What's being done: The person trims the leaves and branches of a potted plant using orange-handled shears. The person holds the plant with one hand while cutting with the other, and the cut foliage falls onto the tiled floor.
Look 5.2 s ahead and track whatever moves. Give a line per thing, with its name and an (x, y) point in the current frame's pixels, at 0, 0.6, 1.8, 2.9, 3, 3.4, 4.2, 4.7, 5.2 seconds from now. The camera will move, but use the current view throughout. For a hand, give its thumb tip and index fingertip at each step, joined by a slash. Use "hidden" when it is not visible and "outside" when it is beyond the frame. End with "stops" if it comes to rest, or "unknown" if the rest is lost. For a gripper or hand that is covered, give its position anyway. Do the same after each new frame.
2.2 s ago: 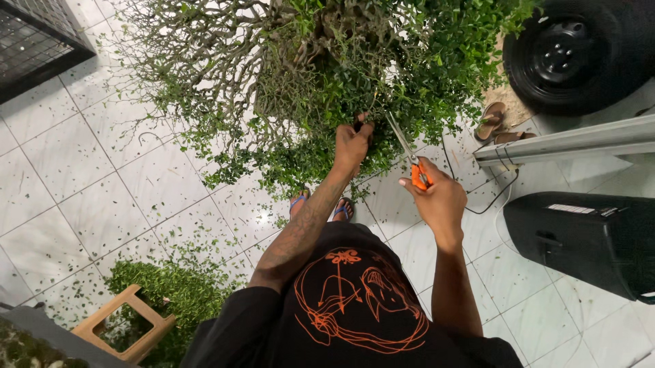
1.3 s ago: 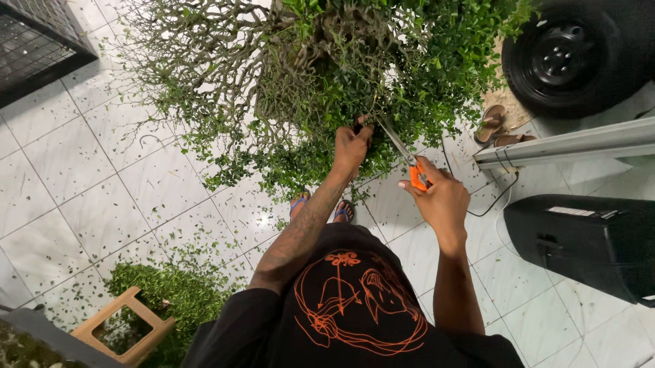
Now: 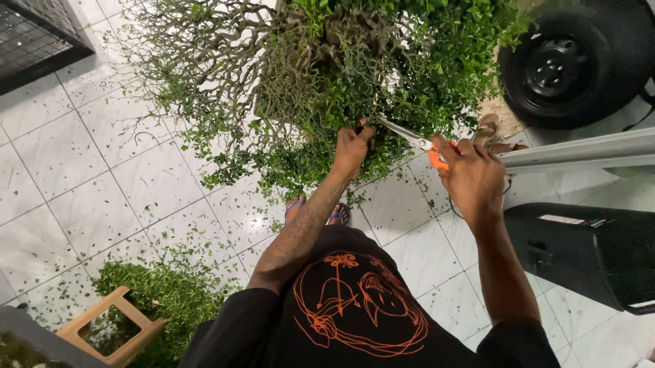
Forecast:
orange-handled shears: (426, 144) (426, 144) (438, 152) (427, 169) (426, 172) (412, 166) (401, 177) (399, 173) (402, 166)
left hand: (373, 128)/(372, 148) (372, 128)/(371, 147) (383, 121)/(379, 133) (387, 131)/(387, 132) (382, 132)/(383, 132) (384, 134)/(384, 129) (373, 134)/(376, 132) (378, 134)/(381, 131) (384, 134)/(386, 130)
right hand: (445, 173)/(437, 140) (446, 171)/(438, 141) (428, 179)/(443, 150) (415, 192)/(432, 165) (413, 192)/(430, 166) (400, 182)/(419, 161) (384, 193)/(405, 174) (383, 185)/(404, 170) (388, 175)/(411, 164)

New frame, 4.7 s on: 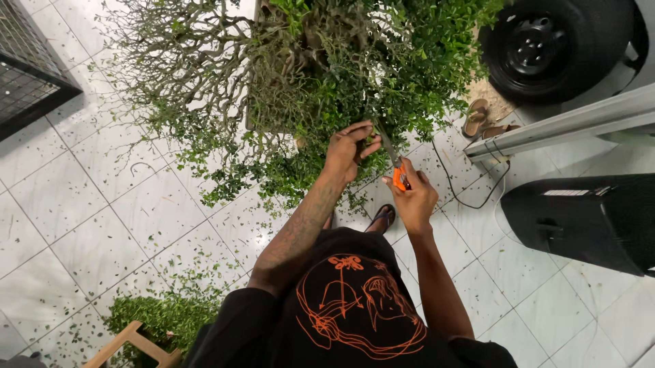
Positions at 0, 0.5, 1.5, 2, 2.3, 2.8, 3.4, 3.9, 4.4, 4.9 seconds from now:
orange-handled shears: (396, 164) (399, 157) (395, 154) (400, 163) (401, 161) (409, 161) (419, 171) (416, 172) (399, 162) (399, 163)
right hand: (382, 179)/(401, 160) (386, 167)/(407, 153) (381, 173)/(400, 151) (386, 181)/(406, 160) (385, 179)/(406, 158) (405, 179)/(420, 161) (409, 186)/(425, 167) (401, 189)/(422, 167) (385, 180)/(404, 155) (385, 181)/(405, 160)

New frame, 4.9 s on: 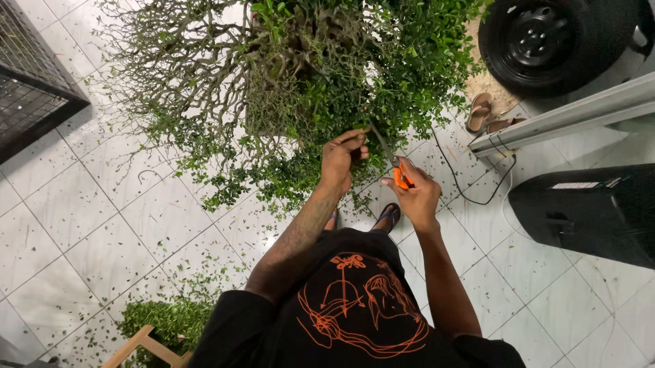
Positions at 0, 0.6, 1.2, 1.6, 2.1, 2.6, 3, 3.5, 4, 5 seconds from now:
orange-handled shears: (394, 163) (399, 157) (389, 162) (386, 159) (399, 170) (391, 164) (395, 164) (400, 170) (402, 173) (391, 174)
left hand: (363, 137)/(364, 130) (364, 138)/(366, 131) (358, 139)/(361, 129) (359, 139)/(363, 130) (358, 139)/(363, 130) (363, 138)/(368, 134) (364, 138)/(368, 134) (358, 136)/(357, 146) (364, 140)/(360, 152) (359, 139)/(365, 146)
right hand: (381, 181)/(399, 159) (393, 175)/(406, 151) (377, 180)/(394, 155) (372, 177)/(391, 153) (383, 185)/(403, 161) (378, 180)/(396, 156) (380, 182)/(400, 160) (383, 188)/(405, 168) (386, 191)/(408, 171) (378, 192)/(395, 169)

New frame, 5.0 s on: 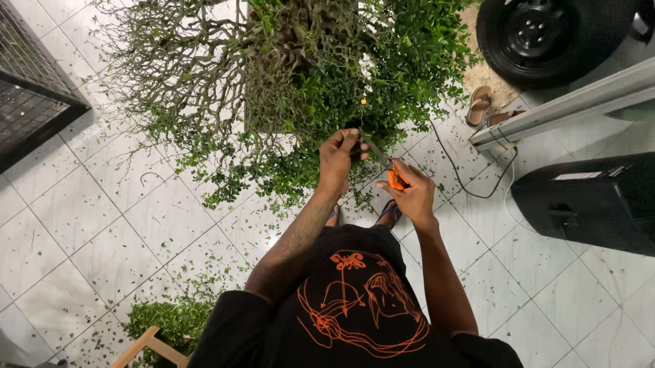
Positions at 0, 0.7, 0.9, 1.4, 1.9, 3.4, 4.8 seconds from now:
orange-handled shears: (389, 166) (401, 168) (401, 169) (399, 173) (398, 174) (406, 148) (420, 97)
left hand: (356, 131)/(362, 137) (350, 109)/(353, 117) (353, 117)/(355, 127) (351, 109)/(353, 121) (355, 105)/(360, 124) (354, 108)/(350, 119) (362, 103)/(361, 105)
right hand: (377, 184)/(393, 160) (385, 188)/(407, 165) (385, 188)/(406, 165) (385, 191)/(404, 169) (383, 192)/(402, 169) (394, 168)/(411, 145) (430, 117)/(435, 84)

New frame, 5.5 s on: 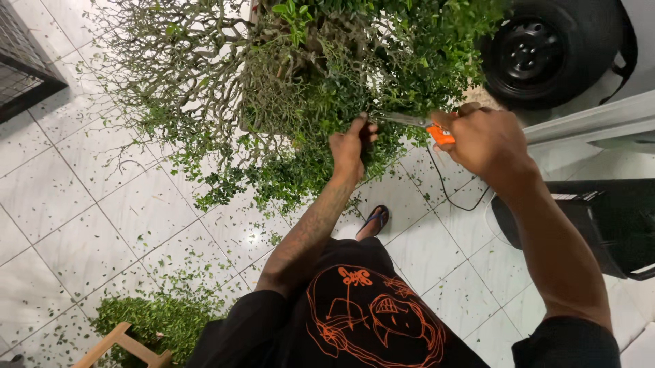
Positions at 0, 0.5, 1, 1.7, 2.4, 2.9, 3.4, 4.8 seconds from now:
orange-handled shears: (426, 123) (429, 129) (407, 134) (400, 137) (394, 131) (403, 136) (395, 142) (402, 146)
left hand: (368, 115)/(371, 128) (365, 128)/(370, 147) (353, 109)/(345, 95) (345, 95)/(346, 88) (350, 100)/(347, 101) (332, 99)/(335, 100) (342, 105)/(342, 99) (348, 113)/(343, 106)
right hand: (447, 149)/(435, 118) (447, 157)/(440, 123) (407, 163)/(415, 129) (408, 161)/(410, 134) (409, 161)/(402, 125) (407, 164)/(414, 132) (403, 170)/(404, 137) (397, 171)/(409, 142)

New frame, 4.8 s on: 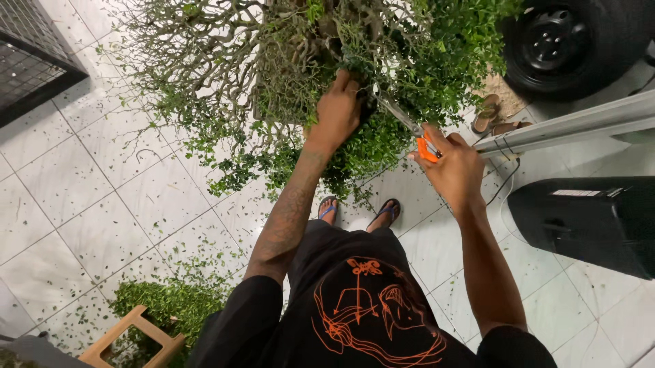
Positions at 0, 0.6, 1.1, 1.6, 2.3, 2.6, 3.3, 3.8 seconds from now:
orange-handled shears: (418, 132) (411, 133) (408, 133) (415, 135) (425, 130) (421, 120) (418, 111) (419, 112)
left hand: (363, 100)/(358, 92) (360, 103)/(357, 101) (364, 98)/(359, 84) (364, 103)/(359, 92) (377, 109)/(366, 95) (365, 102)/(363, 99) (361, 104)/(359, 105) (361, 101)/(359, 102)
right hand: (412, 158)/(426, 128) (410, 160)/(418, 129) (405, 156)/(414, 129) (407, 160)/(421, 133) (429, 156)/(433, 125) (434, 144)/(429, 116) (430, 130)/(422, 107) (426, 132)/(423, 108)

